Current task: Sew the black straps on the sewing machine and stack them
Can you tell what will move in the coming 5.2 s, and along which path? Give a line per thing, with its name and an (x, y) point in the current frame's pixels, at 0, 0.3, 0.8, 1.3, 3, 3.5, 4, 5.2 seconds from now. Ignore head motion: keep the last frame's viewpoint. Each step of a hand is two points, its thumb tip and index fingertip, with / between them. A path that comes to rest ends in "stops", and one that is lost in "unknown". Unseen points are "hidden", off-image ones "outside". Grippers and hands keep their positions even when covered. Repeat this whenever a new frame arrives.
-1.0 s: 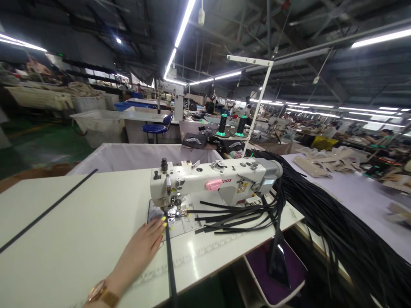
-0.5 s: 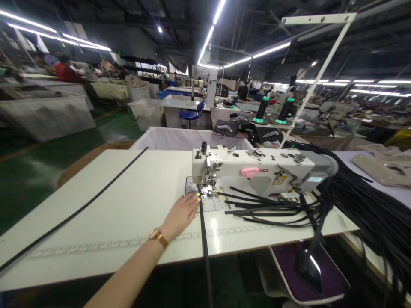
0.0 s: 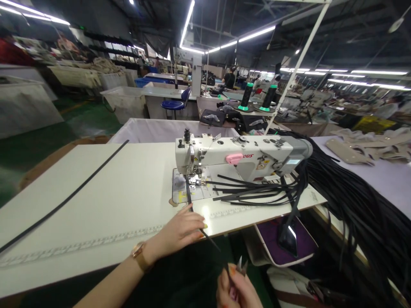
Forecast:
black strap: (207, 236) (220, 226) (217, 210) (218, 201) (195, 223) (193, 215) (190, 201) (188, 189)
black strap: hidden hidden hidden hidden hidden (258, 193) (258, 193) (265, 200)
small metal thread snips: (241, 268) (257, 243) (249, 212) (250, 203) hidden hidden hidden hidden
left hand: (200, 229)/(206, 226) (211, 223)/(210, 227) (209, 207)/(209, 215) (208, 201)/(214, 203) (185, 195)/(190, 187) stops
right hand: (233, 263)/(227, 281) (244, 239)/(237, 242) (235, 205)/(229, 207) (236, 197)/(230, 199) unknown

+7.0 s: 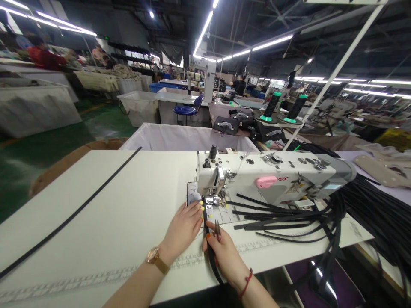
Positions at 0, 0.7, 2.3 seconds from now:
left hand: (200, 218)/(206, 211) (201, 219)/(206, 209) (191, 197)/(191, 200)

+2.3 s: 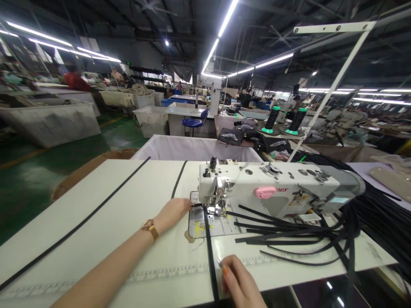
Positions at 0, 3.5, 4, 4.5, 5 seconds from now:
black strap: (179, 179) (47, 299) (128, 255) (120, 264) (83, 282)
left hand: (193, 206)/(193, 208) outside/(136, 299) outside/(171, 295) outside outside

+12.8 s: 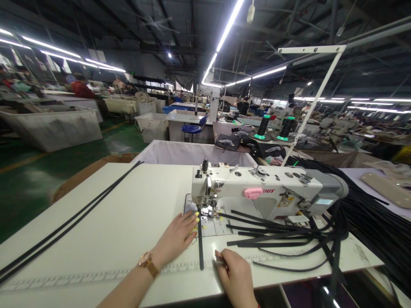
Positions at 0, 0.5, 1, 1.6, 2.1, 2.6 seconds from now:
black strap: (200, 235) (199, 225) hidden hidden hidden hidden
left hand: (197, 233)/(201, 221) (196, 232)/(201, 221) (197, 231)/(201, 219) (194, 218)/(199, 212) (199, 205)/(203, 199) unknown

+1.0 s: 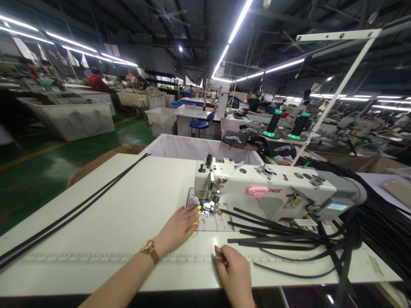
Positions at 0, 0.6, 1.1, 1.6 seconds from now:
left hand: (198, 225)/(203, 213) (196, 212)/(201, 206) (201, 199)/(206, 194) unknown

